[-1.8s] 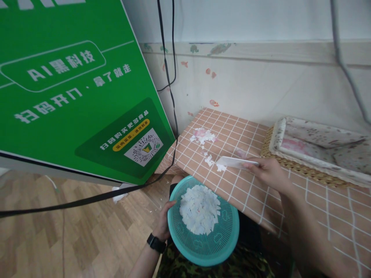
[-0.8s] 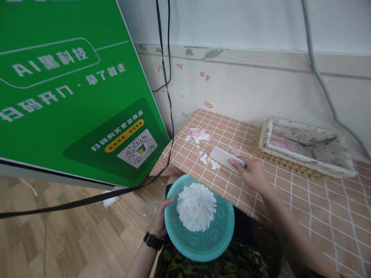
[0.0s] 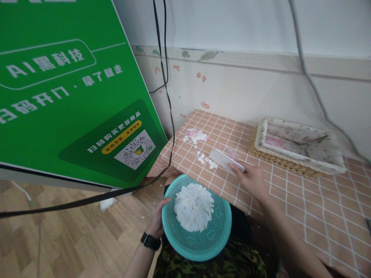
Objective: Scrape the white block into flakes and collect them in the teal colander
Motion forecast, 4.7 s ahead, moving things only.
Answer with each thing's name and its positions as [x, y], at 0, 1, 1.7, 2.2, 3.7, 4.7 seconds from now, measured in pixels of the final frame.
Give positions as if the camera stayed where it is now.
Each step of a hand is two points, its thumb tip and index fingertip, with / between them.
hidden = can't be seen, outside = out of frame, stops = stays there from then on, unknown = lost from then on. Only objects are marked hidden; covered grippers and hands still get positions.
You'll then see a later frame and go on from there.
white plastic scraper card: [226, 161] [233, 160] [229, 163] [229, 182] [228, 166] [222, 174]
left hand: [171, 199]/[174, 202] [171, 199]/[175, 202] [172, 199]/[176, 202] [176, 197]/[180, 201] [173, 195]/[177, 196] [173, 194]/[179, 193]
right hand: [233, 166]/[231, 163] [240, 163]/[239, 161] [234, 170]/[229, 165] [237, 189]/[230, 183] [233, 171]/[228, 165] [230, 180]/[224, 175]

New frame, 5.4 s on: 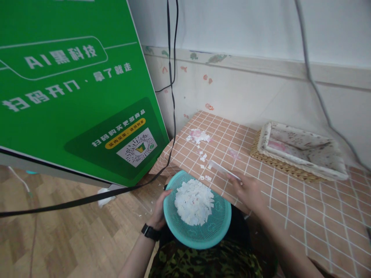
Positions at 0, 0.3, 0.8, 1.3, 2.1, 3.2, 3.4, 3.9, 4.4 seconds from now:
white plastic scraper card: [224, 171] [208, 185] [213, 166] [220, 161] [219, 153] [229, 165] [228, 162] [224, 166] [221, 167]
right hand: [230, 177]/[227, 173] [218, 190]/[211, 184] [220, 170]/[216, 167] [225, 165]/[224, 163] [226, 154]/[223, 153] [236, 167]/[234, 164] [236, 167]/[234, 164] [232, 168]/[229, 167] [228, 169]/[226, 172]

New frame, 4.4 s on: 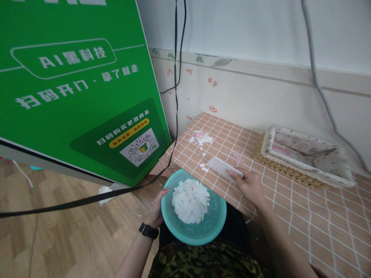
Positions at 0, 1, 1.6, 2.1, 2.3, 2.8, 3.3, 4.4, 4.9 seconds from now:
white plastic scraper card: [224, 169] [216, 170] [200, 172] [230, 165] [223, 155] [222, 153] [216, 157] [201, 175] [200, 161]
right hand: [231, 172]/[229, 174] [222, 177]/[219, 174] [211, 182]/[203, 172] [234, 173]/[230, 164] [228, 160]/[225, 154] [228, 154]/[224, 152] [223, 157]/[219, 156] [209, 184]/[201, 174] [205, 173]/[198, 162]

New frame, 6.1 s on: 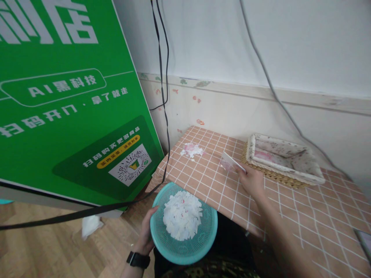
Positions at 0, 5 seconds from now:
white plastic scraper card: [232, 164] [218, 159]
right hand: [239, 167]/[236, 162] [220, 155]/[219, 157]

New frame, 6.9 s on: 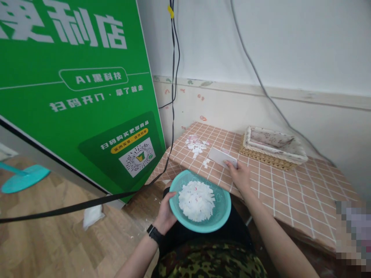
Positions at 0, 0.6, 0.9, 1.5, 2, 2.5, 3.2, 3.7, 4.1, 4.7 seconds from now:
teal plastic colander: [200, 202] [198, 200] [197, 199] [196, 198] [196, 198] [194, 197] [191, 198] [191, 202] [192, 204] [194, 206]
white plastic scraper card: [223, 158] [218, 162] [217, 163] [220, 159] [207, 170] [212, 158] [224, 157] [205, 147] [209, 146] [209, 152]
left hand: [178, 192]/[184, 188] [176, 189]/[181, 185] [175, 187]/[181, 185] [174, 187]/[181, 185] [174, 186]/[180, 185] [171, 187]/[178, 184] [170, 188]/[176, 187] [169, 190]/[176, 191] [171, 193]/[176, 193] [173, 196]/[179, 196]
right hand: [227, 162]/[227, 163] [223, 165]/[225, 172] [222, 167]/[225, 175] [225, 163]/[224, 164] [214, 171]/[213, 174] [218, 161]/[215, 160] [228, 165]/[226, 159] [210, 147]/[213, 152] [214, 147]/[216, 151] [214, 151]/[213, 151]

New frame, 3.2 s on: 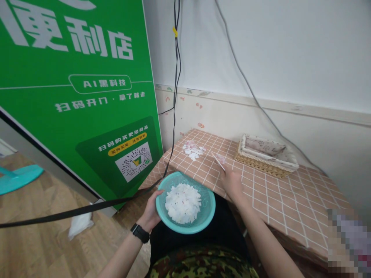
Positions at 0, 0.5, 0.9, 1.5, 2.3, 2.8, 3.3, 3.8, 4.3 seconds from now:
teal plastic colander: [185, 203] [185, 207] [186, 210] [188, 213] [188, 211] [188, 212] [188, 212] [189, 210] [191, 205]
white plastic scraper card: [219, 163] [201, 152] [205, 152] [205, 157] [206, 156] [210, 157] [210, 155] [210, 159] [207, 160]
left hand: [165, 192]/[171, 191] [164, 194]/[170, 195] [165, 197]/[171, 198] [167, 201]/[173, 202] [168, 202]/[173, 203] [168, 202]/[174, 203] [168, 202]/[174, 203] [169, 199]/[173, 200] [168, 192]/[174, 192]
right hand: [223, 170]/[221, 164] [206, 153]/[209, 157] [210, 152]/[212, 156] [210, 156]/[209, 157] [209, 156]/[209, 157] [214, 157]/[213, 156] [214, 155]/[213, 154] [214, 159]/[212, 157] [212, 162]/[209, 156]

